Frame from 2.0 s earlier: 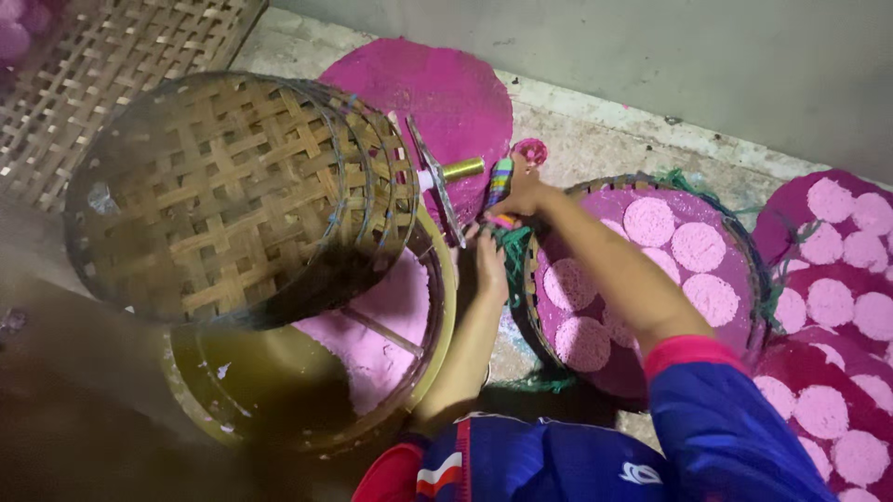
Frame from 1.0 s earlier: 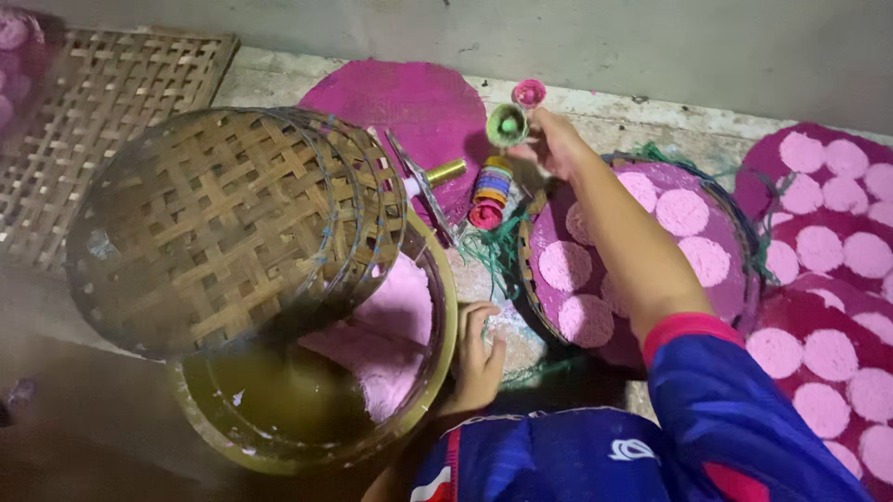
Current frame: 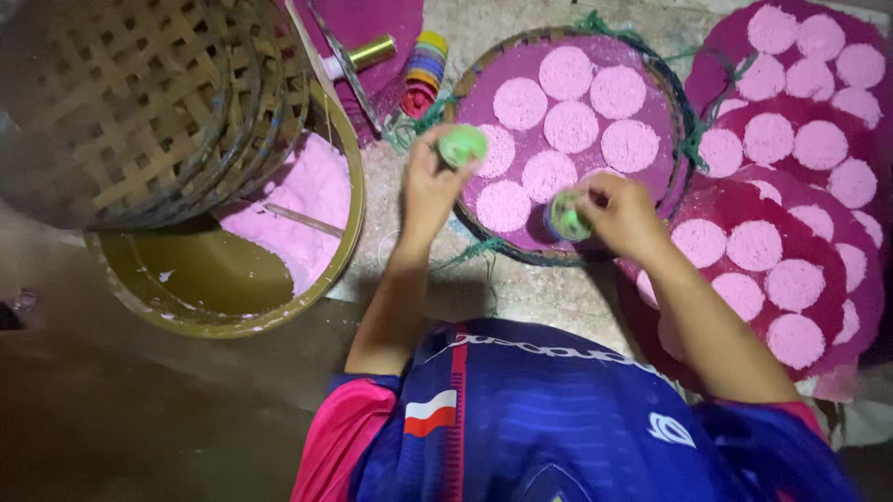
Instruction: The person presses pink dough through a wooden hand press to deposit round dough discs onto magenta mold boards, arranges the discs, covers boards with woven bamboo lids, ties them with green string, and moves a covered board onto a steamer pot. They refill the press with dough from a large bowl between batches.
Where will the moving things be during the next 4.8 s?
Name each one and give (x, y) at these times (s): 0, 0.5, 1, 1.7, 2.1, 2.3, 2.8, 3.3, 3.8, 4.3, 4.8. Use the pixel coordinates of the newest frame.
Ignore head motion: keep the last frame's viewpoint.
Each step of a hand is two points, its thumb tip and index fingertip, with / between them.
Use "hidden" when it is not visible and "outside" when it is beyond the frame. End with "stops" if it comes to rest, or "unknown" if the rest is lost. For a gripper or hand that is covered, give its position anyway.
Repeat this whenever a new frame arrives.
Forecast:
light green plastic cup: (462, 145) (455, 101) (458, 103) (468, 88) (467, 64) (467, 64) (467, 64) (467, 64) hidden hidden hidden
olive green plastic cup: (569, 215) (562, 234) (573, 229) (669, 104) (656, 75) (656, 75) (656, 75) (656, 75) hidden hidden hidden
dark purple plastic cup: (561, 222) (546, 246) (554, 249) (549, 239) (553, 234) (557, 227) (542, 198) (542, 198) hidden hidden hidden
round woven bamboo tray with a pale patch: (91, 105) (91, 105) (91, 105) (91, 105) (91, 105) (91, 105) (109, 77) (56, 21) (576, 115) (545, 144) (535, 134)
dark red mesh mat with eight dough discs: (739, 286) (739, 286) (739, 286) (739, 286) (739, 286) (739, 286) (739, 286) (739, 286) (739, 286) (739, 286) (728, 300)
left hand: (480, 165)/(454, 126) (471, 123)/(442, 81) (464, 116)/(440, 84) (454, 83)/(449, 76) (458, 129)/(453, 112) (425, 188)/(422, 167) (74, 158)/outside (8, 127)/outside (433, 140)/(424, 96) (432, 160)/(414, 128) (585, 312)/(603, 291)
right hand: (571, 200)/(570, 191) (564, 225)/(570, 215) (572, 224)/(580, 213) (687, 105)/(694, 103) (558, 247)/(573, 204) (544, 252)/(564, 202) (566, 189)/(579, 155) (583, 185)/(588, 162) (704, 178)/(691, 160) (648, 195)/(653, 184) (817, 302)/(832, 295)

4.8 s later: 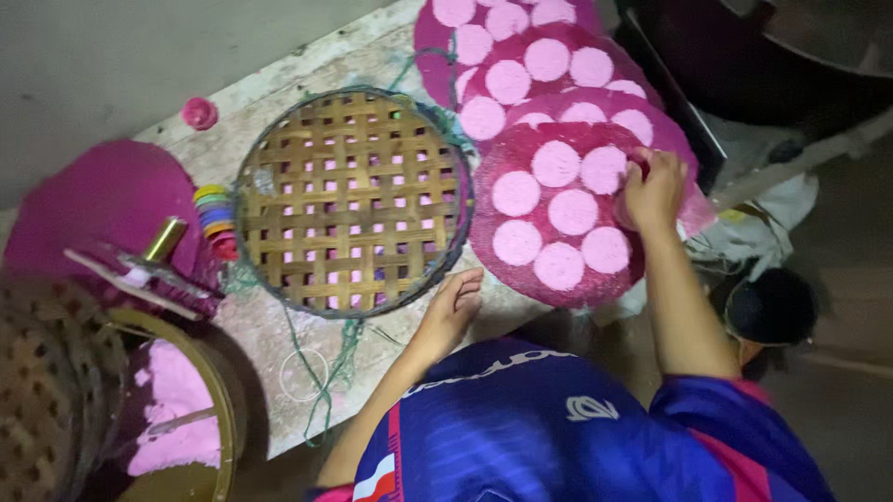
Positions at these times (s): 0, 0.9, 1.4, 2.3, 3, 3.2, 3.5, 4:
dark red mesh mat with eight dough discs: (565, 212) (599, 189) (440, 143) (344, 180) stops
red-pink plastic cup: (226, 247) (226, 247) (226, 247) (226, 247) (180, 199) (220, 212) (229, 201) (254, 197)
orange plastic cup: hidden hidden hidden hidden (208, 207) (250, 219) (261, 210) (278, 200)
translucent pink plastic cup: hidden hidden hidden hidden (227, 213) (269, 226) (282, 220) (400, 286)
left hand: (472, 302)/(475, 274) (529, 256)/(531, 235) (319, 207)/(311, 168) (266, 282)/(245, 266) (238, 272)/(200, 263) (214, 256)/(188, 242) (218, 260)/(210, 233) (330, 290)/(333, 278)
right hand: (630, 164)/(634, 151) (686, 121)/(686, 119) (560, 25)/(561, 28) (217, 206)/(199, 203) (194, 200)/(174, 204) (225, 216)/(207, 220) (230, 209)/(207, 211) (253, 179)/(234, 178)

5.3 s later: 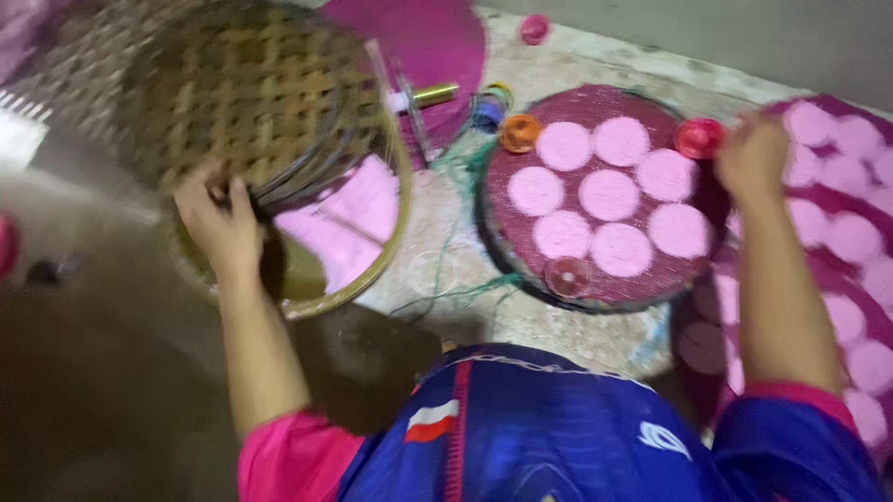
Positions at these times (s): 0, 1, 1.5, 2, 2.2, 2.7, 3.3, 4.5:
round woven bamboo tray: (234, 100) (579, 119) (588, 192) stops
magenta mesh mat with ten dough discs: (788, 356) (788, 356) (788, 356) (788, 356) (723, 359) (740, 356) (750, 367) outside
left hand: (236, 183)/(213, 170) (411, 131)/(398, 96) (473, 176)/(460, 154) (523, 257)/(523, 238) (620, 363)/(638, 345) (639, 308)/(629, 286) (698, 267)/(704, 247) (763, 282)/(761, 269)
right hand: (733, 137)/(735, 123) (761, 199)/(759, 160) (676, 251)/(695, 234) (743, 328)/(786, 318) (839, 398)/(865, 402) (875, 427)/(879, 425) (824, 446)/(826, 451) outside

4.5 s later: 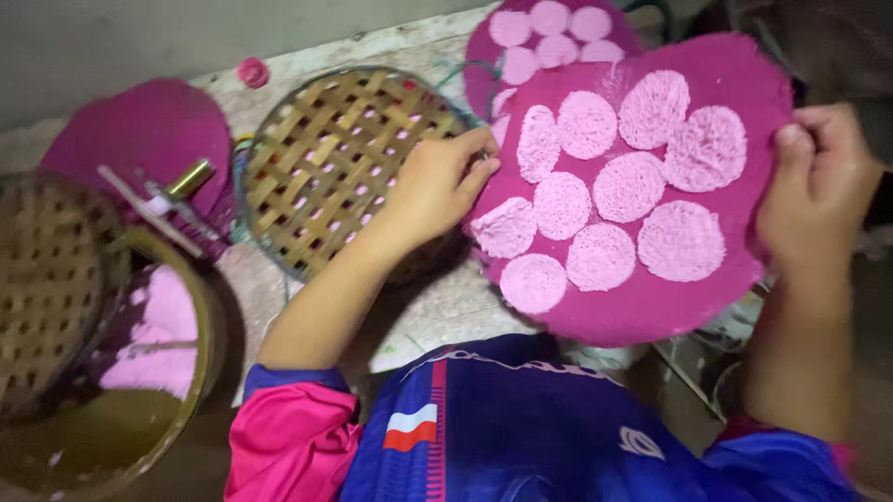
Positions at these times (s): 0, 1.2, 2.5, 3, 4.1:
magenta mesh mat with ten dough discs: (631, 191) (391, 154) (390, 147) (382, 152) (384, 156)
left hand: (497, 164)/(492, 155) (278, 182)/(257, 166) (283, 226)/(294, 205) (293, 225)/(304, 203) (321, 250)/(348, 228)
right hand: (793, 136)/(783, 137) (461, 49)/(461, 50) (312, 218)/(298, 221) (301, 222)/(277, 222) (529, 173)/(523, 163)

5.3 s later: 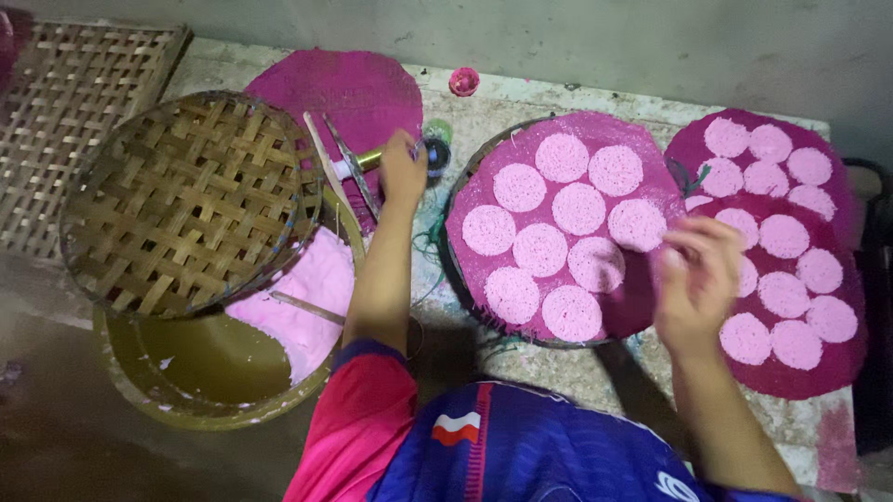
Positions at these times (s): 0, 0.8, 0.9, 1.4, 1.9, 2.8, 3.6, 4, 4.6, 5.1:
round woven bamboo tray: (181, 205) (181, 205) (181, 205) (181, 205) (181, 205) (294, 111) (566, 235) (578, 243) stops
dark red mesh mat with ten dough discs: (767, 293) (767, 293) (767, 293) (767, 293) (767, 293) (767, 293) (767, 293) (767, 293) (733, 299) (734, 302)
translucent maroon plastic cup: hidden (480, 221) (460, 195) (466, 187) (464, 181) (464, 181) hidden hidden hidden hidden
blue plastic cup: (430, 156) (626, 304) (630, 319) (624, 313) (624, 313) (624, 313) hidden hidden hidden hidden
dark navy plastic cup: (435, 153) (635, 298) (638, 312) (691, 210) (660, 163) (660, 163) hidden hidden hidden hidden
left hand: (422, 146)/(412, 141) (495, 247)/(485, 183) (477, 216)/(459, 159) (479, 201)/(458, 159) (328, 231)/(300, 200) (176, 206)/(150, 174) (432, 245)/(422, 223) (610, 280)/(623, 240) (699, 201)/(691, 191) (692, 206)/(685, 199)
right hand: (666, 252)/(662, 238) (640, 283)/(629, 273) (648, 301)/(641, 290) (707, 196)/(706, 183) (723, 173)/(720, 148) (715, 209)/(720, 178) (669, 279)/(688, 250) (785, 337)/(822, 330) (811, 377)/(825, 377) (820, 383)/(829, 382)

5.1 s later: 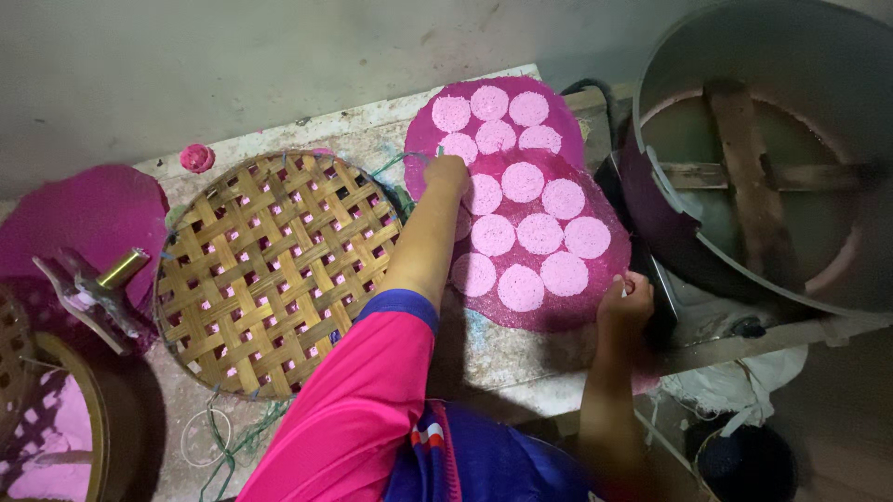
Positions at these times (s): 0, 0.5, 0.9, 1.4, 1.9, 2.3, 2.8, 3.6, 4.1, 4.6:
dark red mesh mat with ten dough discs: (530, 240) (533, 241) (534, 240) (548, 233) (502, 273) (284, 245) (263, 258) stops
nested green and yellow plastic cups: (176, 219) (176, 219) (176, 219) (176, 219) (176, 219) (176, 219) (176, 219) (215, 138) (163, 127) (216, 280)
bright pink plastic cup: (197, 158) (197, 158) (197, 158) (197, 158) (197, 158) (197, 158) (197, 158) hidden hidden (264, 275)
left hand: (460, 174)/(457, 170) (464, 171)/(459, 167) (467, 172)/(462, 166) (485, 165)/(495, 148) (377, 163)/(373, 147) (163, 213)/(156, 202) (155, 216)/(156, 213) (236, 151)/(196, 111) (189, 150)/(132, 86) (212, 328)/(84, 253)
right hand: (618, 278)/(625, 274) (619, 277)/(625, 273) (621, 266)/(625, 264) (637, 263)/(640, 257) (693, 243)/(686, 235) (410, 138)/(408, 133) (463, 169)/(467, 168) (550, 245)/(551, 246) (353, 196)/(347, 177) (228, 261)/(226, 256)

